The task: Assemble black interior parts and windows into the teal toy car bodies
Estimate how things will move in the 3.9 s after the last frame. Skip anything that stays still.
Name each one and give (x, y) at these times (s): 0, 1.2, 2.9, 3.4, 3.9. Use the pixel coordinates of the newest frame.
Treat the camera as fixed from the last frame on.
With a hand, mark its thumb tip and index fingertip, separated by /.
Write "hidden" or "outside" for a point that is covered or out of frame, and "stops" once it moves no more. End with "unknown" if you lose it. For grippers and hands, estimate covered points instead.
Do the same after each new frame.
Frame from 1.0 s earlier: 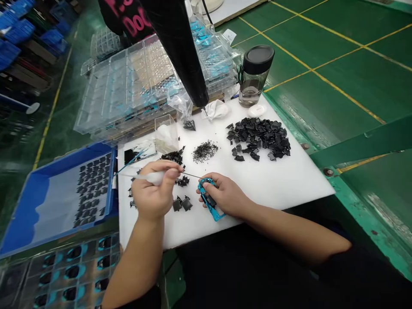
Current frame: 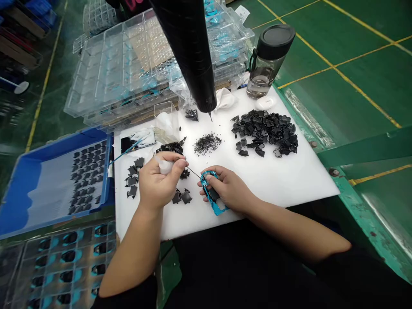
teal toy car body: (212, 192) (222, 191) hidden hidden (236, 192)
white glue squeeze bottle: (165, 167) hidden (361, 240) (362, 235) (362, 230)
right hand: (204, 176)/(202, 176) (215, 176)/(211, 174) (361, 240)/(337, 216) unknown

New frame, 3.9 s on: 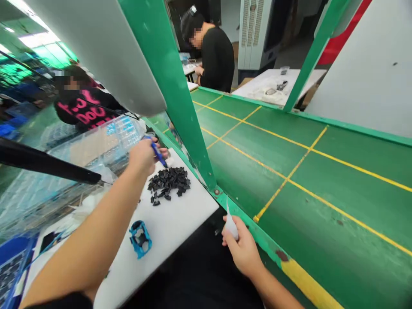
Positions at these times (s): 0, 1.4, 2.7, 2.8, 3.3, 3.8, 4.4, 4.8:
white glue squeeze bottle: (231, 227) (249, 254) (250, 254) (246, 249) (244, 241) (229, 239) (231, 235) (233, 239)
blue utility knife: hidden (226, 228) (223, 241) (222, 245) (201, 251) (146, 207) (142, 194) (151, 174)
right hand: (225, 228)/(223, 219) (242, 253)/(240, 247) (237, 248)/(240, 247) (229, 244)/(233, 239) (226, 230)/(227, 234) (215, 231)/(216, 230) (216, 230)/(217, 228) (218, 232)/(219, 231)

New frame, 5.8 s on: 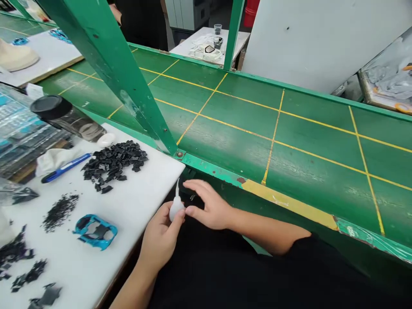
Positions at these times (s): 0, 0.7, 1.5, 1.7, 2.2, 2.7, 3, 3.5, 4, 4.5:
teal toy car body: (95, 232) (95, 232) (95, 232) (90, 225) (83, 228) (82, 226) (79, 233) (31, 301) (48, 299) (79, 267)
white glue squeeze bottle: (176, 209) (141, 229) outside outside outside (21, 234) (17, 235) stops
left hand: (183, 208)/(182, 203) (143, 231)/(151, 221) outside outside (8, 248)/outside (31, 228)/(16, 237) outside (13, 308)/(19, 278) outside outside
right hand: (185, 208)/(182, 186) (228, 150)/(231, 153) (91, 236)/(102, 205) (86, 241)/(95, 209) (82, 242)/(76, 217) (69, 234)/(81, 213) (67, 239)/(77, 220) (9, 290)/(34, 277) (30, 283)/(55, 273) (77, 243)/(72, 253)

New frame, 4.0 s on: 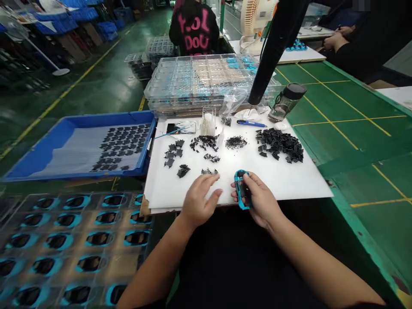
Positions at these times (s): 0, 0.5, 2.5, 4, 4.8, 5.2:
teal toy car body: (243, 189) (246, 187) (253, 173) (245, 171) stops
left hand: (215, 189)/(217, 175) (185, 179)/(183, 174) unknown
right hand: (241, 173)/(239, 177) (249, 173)/(243, 175) (254, 162)/(243, 159) (254, 157)/(238, 158) stops

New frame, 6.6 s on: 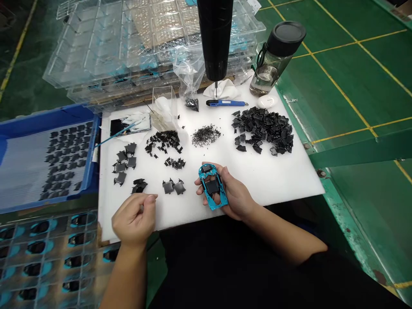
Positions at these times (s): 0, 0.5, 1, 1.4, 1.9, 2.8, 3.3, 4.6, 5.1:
teal toy car body: (212, 186) (213, 186) (212, 186) (212, 186) (212, 185) (211, 187) (213, 187) (220, 189) (222, 188)
thin blue brush: (117, 135) (117, 135) (117, 135) (117, 135) (117, 135) (117, 135) (117, 135) (101, 128) (48, 148)
left hand: (152, 197)/(155, 201) (151, 196)/(154, 202) (151, 197)/(154, 203) (151, 197)/(154, 202) (151, 196)/(154, 202) (163, 197)/(160, 187) (168, 194)/(162, 189) (76, 127)/(83, 130) outside/(7, 155)
right hand: (221, 164)/(204, 166) (222, 164)/(204, 167) (222, 164)/(204, 166) (222, 163)/(204, 166) (223, 164)/(203, 164) (220, 164)/(203, 166) (221, 166)/(203, 165) (207, 187)/(213, 172) (221, 169)/(202, 175)

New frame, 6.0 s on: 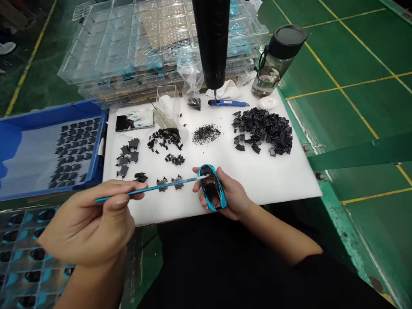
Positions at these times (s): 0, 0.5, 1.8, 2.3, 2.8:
thin blue brush: (152, 188) (152, 191) hidden (73, 131) (117, 130)

